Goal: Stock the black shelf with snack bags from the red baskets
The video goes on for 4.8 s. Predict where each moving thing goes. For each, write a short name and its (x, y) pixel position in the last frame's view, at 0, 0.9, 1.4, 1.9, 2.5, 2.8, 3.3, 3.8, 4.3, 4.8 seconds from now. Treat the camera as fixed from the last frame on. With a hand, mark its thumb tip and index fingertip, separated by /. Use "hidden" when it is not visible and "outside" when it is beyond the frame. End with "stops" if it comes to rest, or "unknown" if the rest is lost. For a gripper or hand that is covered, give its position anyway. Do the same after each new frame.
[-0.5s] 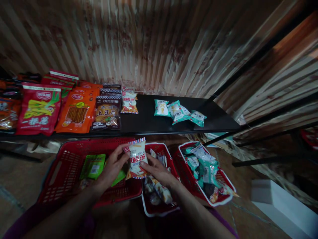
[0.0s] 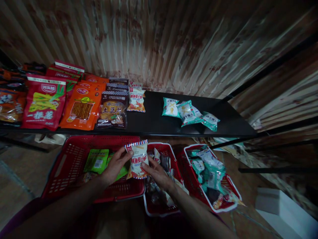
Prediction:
white and orange snack bag with striped edges: (138, 159) (141, 171) (141, 172) (139, 177) (143, 178) (145, 180) (142, 167) (145, 167) (137, 160) (138, 161)
left hand: (134, 152)/(134, 149) (145, 167)/(142, 161) (144, 163)/(144, 161) (144, 170)/(143, 168) (145, 175)/(145, 172) (146, 175)/(145, 172) (142, 167)/(141, 159) (142, 166)/(143, 163) (136, 158)/(135, 156) (135, 158)/(135, 158)
right hand: (143, 164)/(139, 158) (149, 160)/(146, 162) (151, 158)/(149, 161) (148, 162)/(146, 159) (149, 158)/(150, 159) (150, 158)/(150, 159) (150, 156)/(149, 154) (151, 156)/(150, 157) (144, 169)/(142, 159) (143, 174)/(142, 165)

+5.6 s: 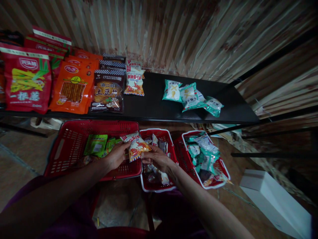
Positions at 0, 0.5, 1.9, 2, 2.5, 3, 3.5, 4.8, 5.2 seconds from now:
white and orange snack bag with striped edges: (137, 147) (136, 145) (132, 147) (134, 147) (137, 161) (140, 161) (141, 158) (143, 158) (140, 154)
left hand: (132, 142)/(134, 142) (134, 141)/(135, 143) (138, 145)/(137, 140) (139, 146)/(137, 140) (142, 162)/(142, 152) (145, 158)/(145, 157) (143, 158)/(144, 154) (137, 157)/(141, 156) (139, 156)/(141, 151)
right hand: (141, 155)/(141, 150) (141, 156)/(141, 148) (140, 157)/(136, 148) (148, 146)/(144, 142) (146, 145)/(144, 146) (149, 143)/(147, 146) (151, 141)/(150, 145) (152, 139)/(150, 143) (151, 139)/(149, 141)

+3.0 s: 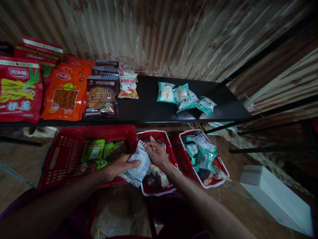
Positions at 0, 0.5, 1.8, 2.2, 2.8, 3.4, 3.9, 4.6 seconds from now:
white and orange snack bag with striped edges: (137, 165) (137, 162) (139, 162) (136, 158) (136, 154) (134, 152) (135, 152) (131, 149)
left hand: (141, 162)/(142, 161) (139, 161)/(140, 158) (133, 161)/(137, 160) (135, 160)/(137, 155) (134, 158)/(137, 151) (134, 154)/(136, 151) (134, 153)/(137, 152) (131, 149)/(136, 147)
right hand: (145, 145)/(143, 149) (147, 143)/(146, 148) (148, 142)/(147, 146) (147, 141)/(145, 144) (149, 141)/(149, 144) (146, 143)/(145, 144) (144, 144)/(144, 146) (140, 153)/(139, 142)

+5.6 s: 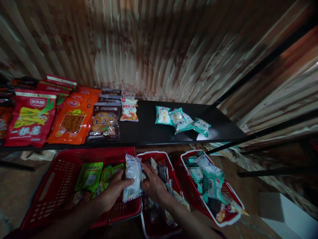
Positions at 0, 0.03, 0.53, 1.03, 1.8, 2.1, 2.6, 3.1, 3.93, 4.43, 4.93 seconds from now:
white and orange snack bag with striped edges: (133, 178) (132, 178) (130, 178) (122, 171) (136, 165) (137, 165) (141, 164) (140, 160) (142, 149) (138, 116) (132, 111)
left hand: (134, 180)/(133, 171) (134, 180)/(133, 171) (132, 178)/(126, 172) (111, 168)/(115, 169) (126, 174)/(127, 163) (131, 176)/(129, 165) (136, 178)/(133, 172) (134, 170)/(131, 167) (137, 159)/(135, 154) (131, 133)/(127, 121) (131, 133)/(129, 119)
right hand: (144, 184)/(139, 163) (144, 184)/(139, 163) (135, 187)/(133, 163) (123, 181)/(120, 162) (143, 171)/(137, 160) (139, 177)/(137, 163) (142, 173)/(141, 164) (142, 166)/(140, 159) (144, 159)/(144, 150) (139, 124)/(140, 117) (133, 118)/(135, 112)

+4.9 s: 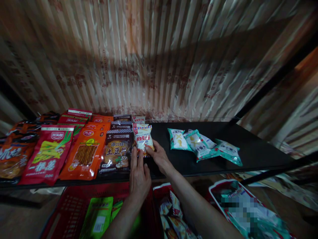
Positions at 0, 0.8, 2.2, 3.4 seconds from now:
white and orange snack bag with striped edges: (144, 139) (142, 141) (142, 147) (143, 146)
left hand: (144, 165)/(141, 149) (143, 167)/(142, 151) (143, 177)/(146, 162) (144, 177)/(148, 161)
right hand: (146, 147)/(146, 140) (145, 150)/(146, 146) (149, 160)/(151, 148) (150, 123)/(148, 119)

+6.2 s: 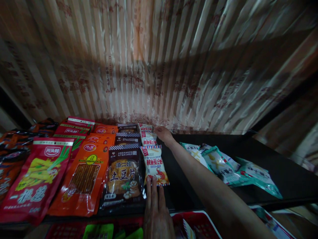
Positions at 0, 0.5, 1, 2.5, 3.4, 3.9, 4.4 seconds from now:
left hand: (159, 207)/(160, 185) (159, 211)/(161, 186) (159, 211)/(162, 186) (176, 238)/(184, 222) outside outside outside
right hand: (155, 130)/(155, 130) (161, 156)/(163, 150) (161, 161)/(162, 160) (197, 211)/(194, 199) outside outside outside

